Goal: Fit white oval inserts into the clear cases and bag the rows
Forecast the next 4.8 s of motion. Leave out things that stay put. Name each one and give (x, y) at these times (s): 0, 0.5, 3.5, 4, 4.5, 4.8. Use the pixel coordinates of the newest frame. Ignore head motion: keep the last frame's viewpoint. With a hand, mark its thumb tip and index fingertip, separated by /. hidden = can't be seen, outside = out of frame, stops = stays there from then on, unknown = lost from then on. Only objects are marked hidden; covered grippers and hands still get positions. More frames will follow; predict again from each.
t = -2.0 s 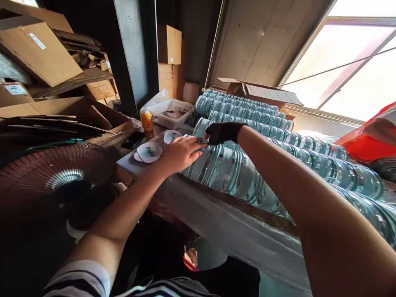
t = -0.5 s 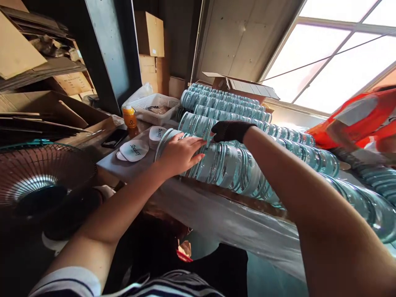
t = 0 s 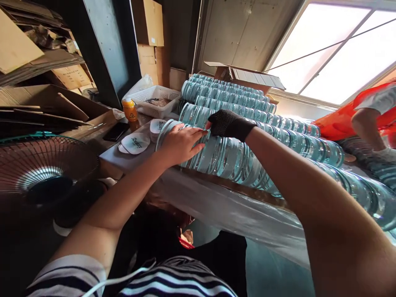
clear oval plastic case: hidden hidden hidden hidden (237, 164) (239, 181)
left hand: (202, 144)/(207, 134) (201, 144)/(207, 134) (220, 154)/(227, 144) (220, 150)/(227, 138) (215, 147)/(226, 135) (212, 144)/(219, 139)
right hand: (214, 131)/(207, 130) (199, 184)/(194, 181) (232, 137)/(221, 130) (235, 132)/(230, 123) unknown

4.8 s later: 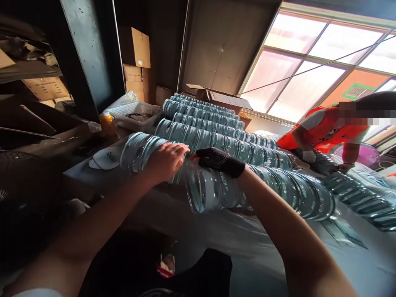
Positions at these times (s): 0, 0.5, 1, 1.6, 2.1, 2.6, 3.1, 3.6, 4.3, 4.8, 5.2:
clear oval plastic case: (205, 190) (221, 183) (217, 183) (203, 182) (205, 175) (206, 168) (223, 176) (223, 176) (223, 176) hidden hidden
left hand: (181, 156)/(189, 151) (198, 205)/(210, 170) (186, 200)/(205, 178) (186, 214)/(202, 215) (194, 220)/(206, 214) (161, 159)/(155, 141) (192, 170)/(192, 149) (196, 172)/(199, 155) (196, 168)/(199, 153) (219, 183)/(220, 160) (215, 184)/(219, 162)
right hand: (194, 158)/(192, 160) (211, 148)/(211, 149) (223, 164)/(215, 159) (211, 220)/(226, 182) unknown

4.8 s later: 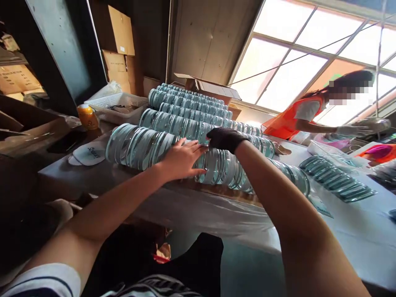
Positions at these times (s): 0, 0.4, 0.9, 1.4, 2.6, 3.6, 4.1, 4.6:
left hand: (205, 170)/(206, 147) (202, 171)/(205, 150) (201, 170)/(205, 150) (201, 168)/(206, 149) (222, 175)/(227, 155) (234, 179)/(239, 160) (237, 180)/(240, 159) (257, 187)/(258, 163)
right hand: (212, 144)/(208, 140) (206, 145)/(199, 141) (209, 143)/(206, 145) (201, 189)/(196, 187) (223, 191)/(218, 188) (239, 150)/(239, 150) (236, 204)/(231, 202) (257, 159)/(250, 157)

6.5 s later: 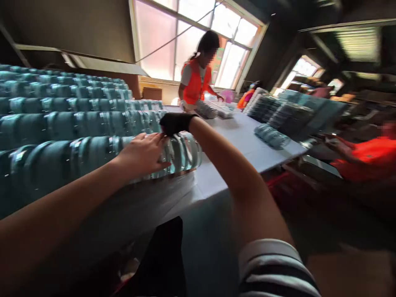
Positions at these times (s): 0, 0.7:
right hand: (166, 131)/(167, 132) (182, 181)/(177, 180)

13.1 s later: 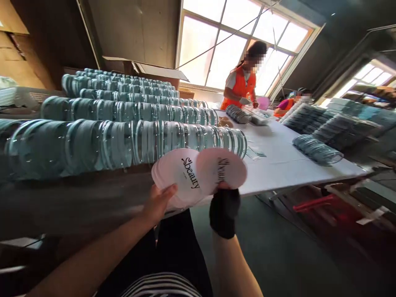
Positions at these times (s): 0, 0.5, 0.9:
stack of white oval inserts: (179, 177) (247, 100) (241, 113)
single white oval insert: (222, 171) (269, 164) (266, 158)
left hand: (178, 182)/(178, 176) (244, 103)/(239, 98) (239, 114)/(235, 109)
right hand: (225, 182)/(221, 178) (286, 167)/(283, 173) (283, 157)/(277, 161)

